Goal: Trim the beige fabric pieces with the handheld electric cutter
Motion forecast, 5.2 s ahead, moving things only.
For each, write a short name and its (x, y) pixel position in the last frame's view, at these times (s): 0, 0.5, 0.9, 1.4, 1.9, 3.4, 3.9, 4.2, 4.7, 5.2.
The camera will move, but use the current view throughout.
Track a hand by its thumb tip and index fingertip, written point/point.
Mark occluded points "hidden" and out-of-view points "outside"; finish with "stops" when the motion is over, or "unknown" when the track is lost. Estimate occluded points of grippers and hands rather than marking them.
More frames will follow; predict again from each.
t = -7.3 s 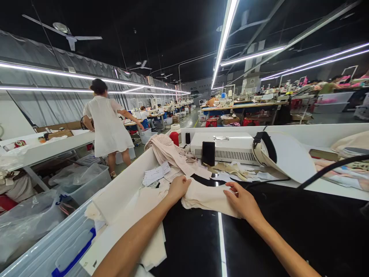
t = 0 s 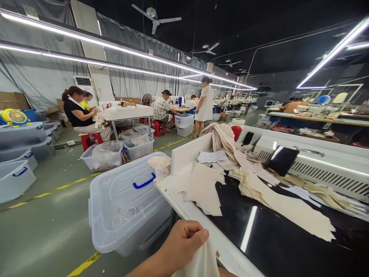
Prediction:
beige fabric piece: (202, 262) (228, 270) outside (251, 225) (259, 235) (257, 232) stops
left hand: (215, 229)/(198, 245) (237, 247)/(220, 253) (240, 252)/(227, 258) (264, 210)/(255, 212) (267, 273)/(264, 256) (278, 275)/(280, 268) outside outside outside outside

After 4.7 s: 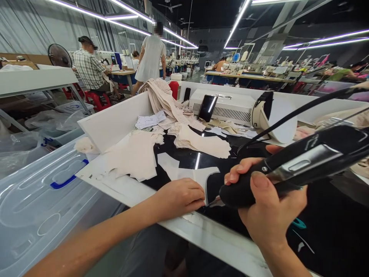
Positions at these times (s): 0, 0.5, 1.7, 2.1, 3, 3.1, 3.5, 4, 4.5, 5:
black handheld electric cutter: (300, 165) (293, 169) (290, 169) (288, 169) (289, 165) (290, 163) (286, 163) (282, 163) (277, 163) (278, 162)
left hand: (207, 204)/(204, 202) (204, 199)/(201, 202) (202, 201)/(202, 200) (204, 212)/(203, 198) (202, 208)/(202, 198) stops
right hand: (247, 166)/(269, 150) (246, 166)/(271, 151) (244, 165)/(271, 152) (242, 163)/(267, 155) (247, 161)/(274, 150) (246, 160)/(274, 150) (242, 159)/(269, 150) (240, 160)/(266, 151) stops

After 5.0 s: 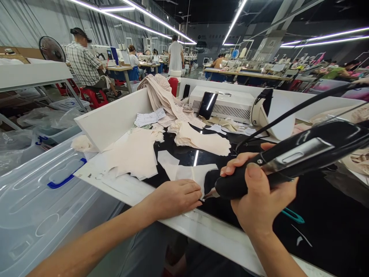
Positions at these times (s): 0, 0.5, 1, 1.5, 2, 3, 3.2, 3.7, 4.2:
black handheld electric cutter: (289, 160) (284, 161) (317, 146) (287, 140) (288, 140) (285, 140) (293, 144) (291, 146) (295, 143)
beige fabric piece: (187, 172) (188, 173) (188, 183) (180, 180) (180, 179) (180, 179) (181, 180) (183, 180) (189, 184)
left hand: (203, 203)/(201, 197) (197, 192)/(201, 189) (199, 201)/(202, 201) (210, 189)/(213, 183) (211, 188)/(212, 182) (210, 188)/(213, 182) (210, 188)/(212, 183) (206, 186)/(211, 183) (203, 187)/(205, 187)
right hand: (242, 158)/(265, 148) (240, 158)/(260, 150) (277, 138)/(289, 143) (252, 136)/(267, 139) (254, 136)/(270, 139) (252, 138)/(267, 141) (256, 140)/(272, 144) (253, 143)/(272, 146) (261, 137)/(273, 141)

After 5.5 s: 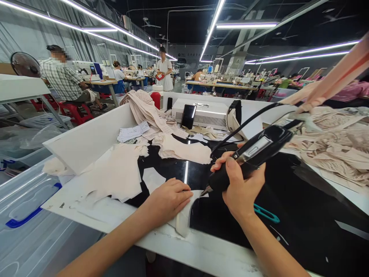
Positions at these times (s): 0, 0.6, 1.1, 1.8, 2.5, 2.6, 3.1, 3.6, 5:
black handheld electric cutter: (251, 157) (254, 157) (272, 173) (275, 179) (254, 161) (252, 159) (244, 155) (237, 151) (279, 178)
beige fabric piece: (176, 199) (177, 199) (173, 192) (173, 189) (175, 190) (175, 190) (176, 191) (176, 191) (178, 200)
left hand: (190, 198)/(193, 198) (187, 197)/(193, 193) (174, 202)/(184, 204) (197, 242)/(195, 207) (203, 254)/(198, 210) (203, 254)/(198, 210) (204, 254)/(199, 211) (203, 253)/(199, 211) (178, 219)/(175, 212)
right hand: (224, 155)/(236, 149) (227, 153)/(239, 153) (230, 170)/(252, 165) (229, 179)/(252, 171) (219, 158)/(237, 156) (220, 158)/(240, 154) (213, 153)/(233, 149) (209, 151)/(226, 148) (239, 174)/(256, 164)

